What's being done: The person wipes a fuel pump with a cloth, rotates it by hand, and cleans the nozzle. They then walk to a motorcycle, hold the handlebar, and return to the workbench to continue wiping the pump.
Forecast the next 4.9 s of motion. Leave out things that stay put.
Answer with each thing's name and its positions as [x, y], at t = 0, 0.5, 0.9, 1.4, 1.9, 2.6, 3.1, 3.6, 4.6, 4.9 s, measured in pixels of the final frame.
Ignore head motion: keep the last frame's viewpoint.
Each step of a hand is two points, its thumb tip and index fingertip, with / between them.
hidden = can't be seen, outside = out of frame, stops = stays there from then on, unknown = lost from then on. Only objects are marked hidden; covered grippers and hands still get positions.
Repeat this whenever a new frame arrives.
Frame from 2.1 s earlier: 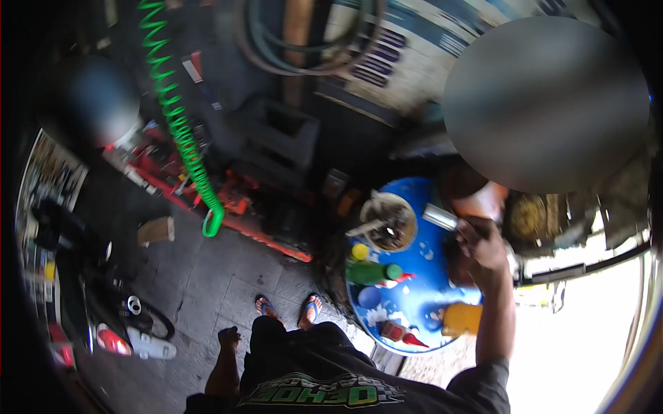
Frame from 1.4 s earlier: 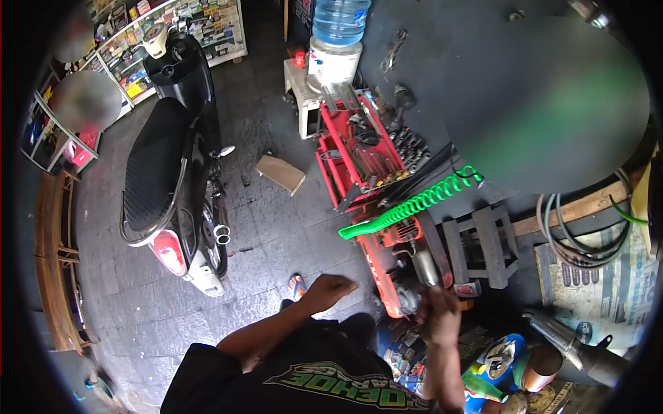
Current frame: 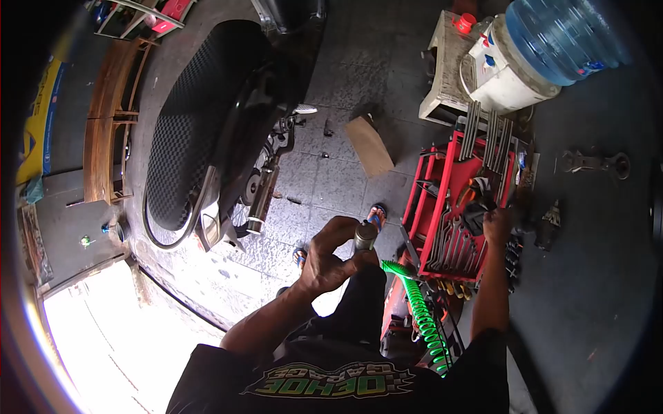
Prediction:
silver cylindrical fuel pump: [364, 238] [277, 322] [201, 361] [207, 393] outside outside outside hidden hidden hidden
dark grey cloth rag: [478, 214] [435, 317] [252, 361] [226, 397] outside outside [315, 410] outside [294, 386] [286, 394]
left hand: [372, 257]/[365, 232] [277, 331]/[273, 316] [203, 367]/[200, 357] [210, 396]/[205, 390] outside outside outside outside [276, 406]/[278, 395] [283, 399]/[282, 386]
right hand: [487, 210]/[493, 211] [480, 335]/[487, 303] [266, 377]/[255, 350] [222, 397]/[219, 396] outside/[285, 412] outside [312, 404]/[310, 407] outside [329, 384]/[335, 376] [293, 403]/[295, 392]

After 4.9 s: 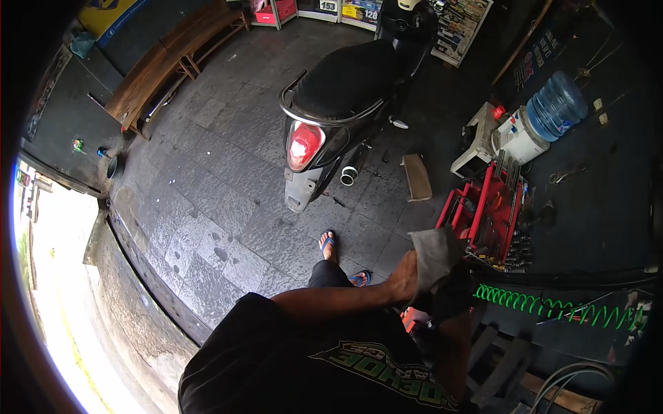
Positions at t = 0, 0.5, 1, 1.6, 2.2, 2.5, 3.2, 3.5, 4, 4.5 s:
silver cylindrical fuel pump: hidden [469, 293] [477, 295] [467, 290] [464, 357] [473, 298] [465, 292] [463, 290] hidden hidden
dark grey cloth rag: [440, 271] [434, 278] [438, 270] [440, 275] [441, 315] [453, 271] [458, 273] [449, 269] [478, 259] [467, 276]
left hand: [439, 276]/[443, 253] [426, 281]/[437, 261] [440, 264]/[448, 245] [418, 274]/[429, 248] [425, 291]/[452, 271] [427, 258]/[448, 240] [472, 251]/[475, 233] [438, 237]/[448, 225] [484, 254]/[473, 242] [474, 240]/[455, 254]
right hand: [459, 269]/[455, 260] [491, 272]/[469, 276] [505, 278]/[475, 282] [463, 275]/[478, 261] [467, 312]/[488, 281] [465, 301]/[479, 269] [479, 291]/[460, 265] [478, 280]/[480, 253] [450, 279]/[465, 252] [448, 281]/[451, 260]

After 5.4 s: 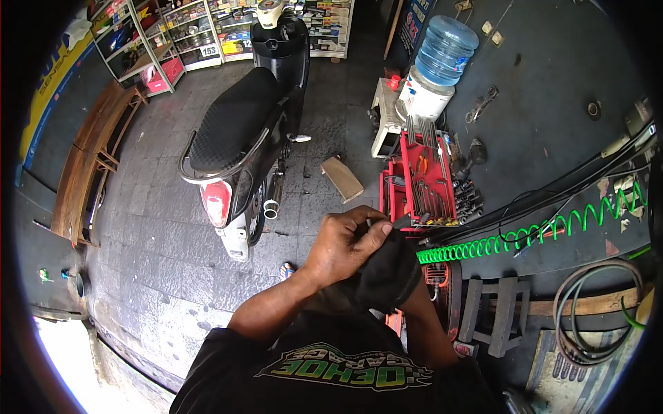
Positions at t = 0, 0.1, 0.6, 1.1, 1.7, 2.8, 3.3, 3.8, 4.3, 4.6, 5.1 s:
silver cylindrical fuel pump: hidden hidden [368, 236] [380, 242] [374, 253] [375, 256] [388, 386] [386, 273] [383, 274] [340, 227] [348, 216]
dark grey cloth rag: [387, 271] [384, 267] [387, 272] [407, 265] [419, 263] [414, 267] [429, 283] [429, 295] [418, 291] [419, 271] [400, 281]
left hand: [391, 228]/[384, 223] [389, 221]/[380, 217] [343, 199]/[368, 218] [362, 224]/[372, 231] [378, 267]/[383, 239] [401, 254]/[389, 235] [439, 346]/[421, 341] [419, 267]/[409, 246] [405, 264]/[397, 242] [375, 243]/[372, 220] [329, 199]/[370, 196]
right hand: [374, 250]/[382, 240] [358, 262]/[364, 246] [397, 247]/[395, 229] [376, 259]/[410, 231] [437, 247]/[421, 225] [387, 265]/[412, 237] [399, 279]/[413, 253] [398, 279]/[412, 256] [377, 278]/[394, 266] [413, 251]/[430, 244] [383, 255]/[394, 239]

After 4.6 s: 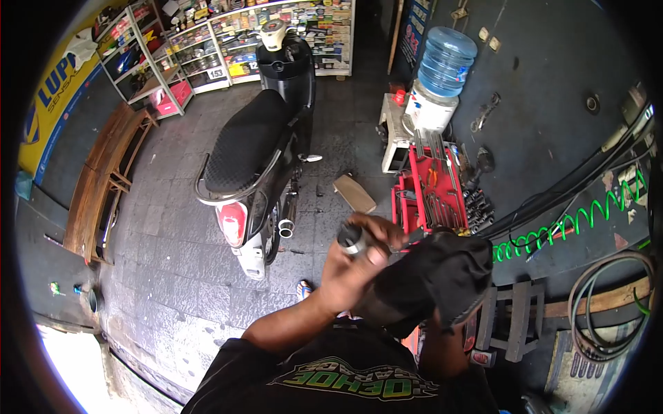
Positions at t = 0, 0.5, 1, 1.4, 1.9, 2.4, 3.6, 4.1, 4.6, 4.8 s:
silver cylindrical fuel pump: [354, 241] [361, 231] [344, 221] [350, 225] [354, 238] [369, 264] [346, 234] [355, 254] hidden hidden
dark grey cloth rag: [430, 279] [413, 290] [425, 271] [410, 272] [421, 270] [407, 289] [390, 281] [390, 280] [372, 270] [369, 279]
left hand: [387, 254]/[384, 233] [344, 217]/[381, 212] [327, 200]/[358, 210] [330, 201]/[360, 214] [334, 218]/[368, 228] [379, 290]/[420, 241] [315, 195]/[354, 205] [345, 239]/[370, 241] [343, 224]/[355, 215] [343, 228]/[350, 227]
right hand: [424, 261]/[439, 253] [396, 266]/[406, 250] [414, 257]/[421, 245] [384, 251]/[394, 233] [419, 244]/[417, 242] [372, 269]/[383, 238] [387, 260]/[382, 258] [361, 248]/[368, 258] [345, 252]/[353, 257] [347, 254]/[355, 258]

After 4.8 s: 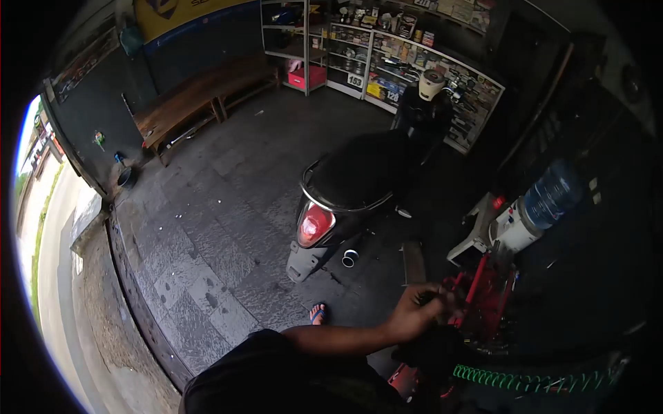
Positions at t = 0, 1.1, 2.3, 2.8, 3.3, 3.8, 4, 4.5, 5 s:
silver cylindrical fuel pump: hidden hidden hidden [436, 319] [443, 334] [430, 322] [437, 342] [466, 358] [495, 373]
dark grey cloth rag: [433, 350] [446, 365] [475, 360] [436, 380] [436, 369] [433, 363] [435, 373] [448, 397] hidden
left hand: [454, 307]/[456, 308] [494, 413]/[477, 407] [473, 413]/[465, 403] [439, 279]/[442, 304] [444, 300]/[443, 317] [434, 283]/[438, 296] [444, 294]/[455, 301] [472, 311]/[487, 304] [500, 337]/[509, 327]
right hand: [430, 323]/[432, 328] [423, 399]/[433, 394] [495, 382]/[480, 392] [427, 368]/[431, 362] [433, 346]/[450, 343] [427, 343]/[437, 343] [417, 356]/[428, 360] [421, 367]/[440, 354] [427, 376]/[444, 362]

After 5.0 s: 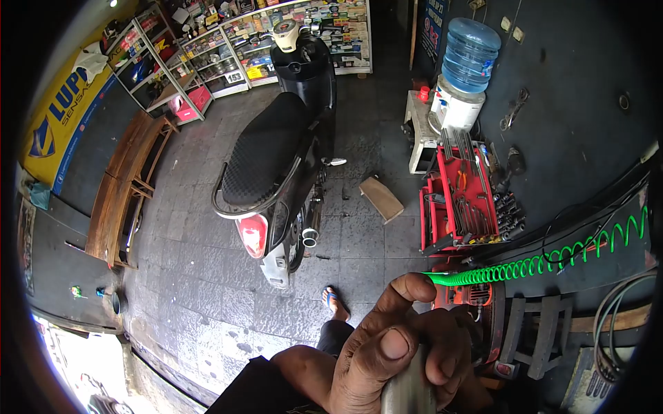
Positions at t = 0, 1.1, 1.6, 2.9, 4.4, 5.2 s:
silver cylindrical fuel pump: [408, 388] [369, 254] [371, 271] [353, 297] [429, 294] [477, 267]
dark grey cloth rag: hidden [444, 319] [428, 321] [433, 344] [431, 332] [444, 288]
left hand: [388, 331]/[431, 283] [347, 216]/[358, 219] [346, 234]/[351, 231] [336, 267]/[305, 247] [445, 291]/[439, 263] [402, 280]/[406, 268]
right hand: [409, 341]/[422, 316] [431, 306]/[449, 292] [407, 309]/[419, 303] outside [453, 275]/[435, 268] [461, 276]/[464, 257]

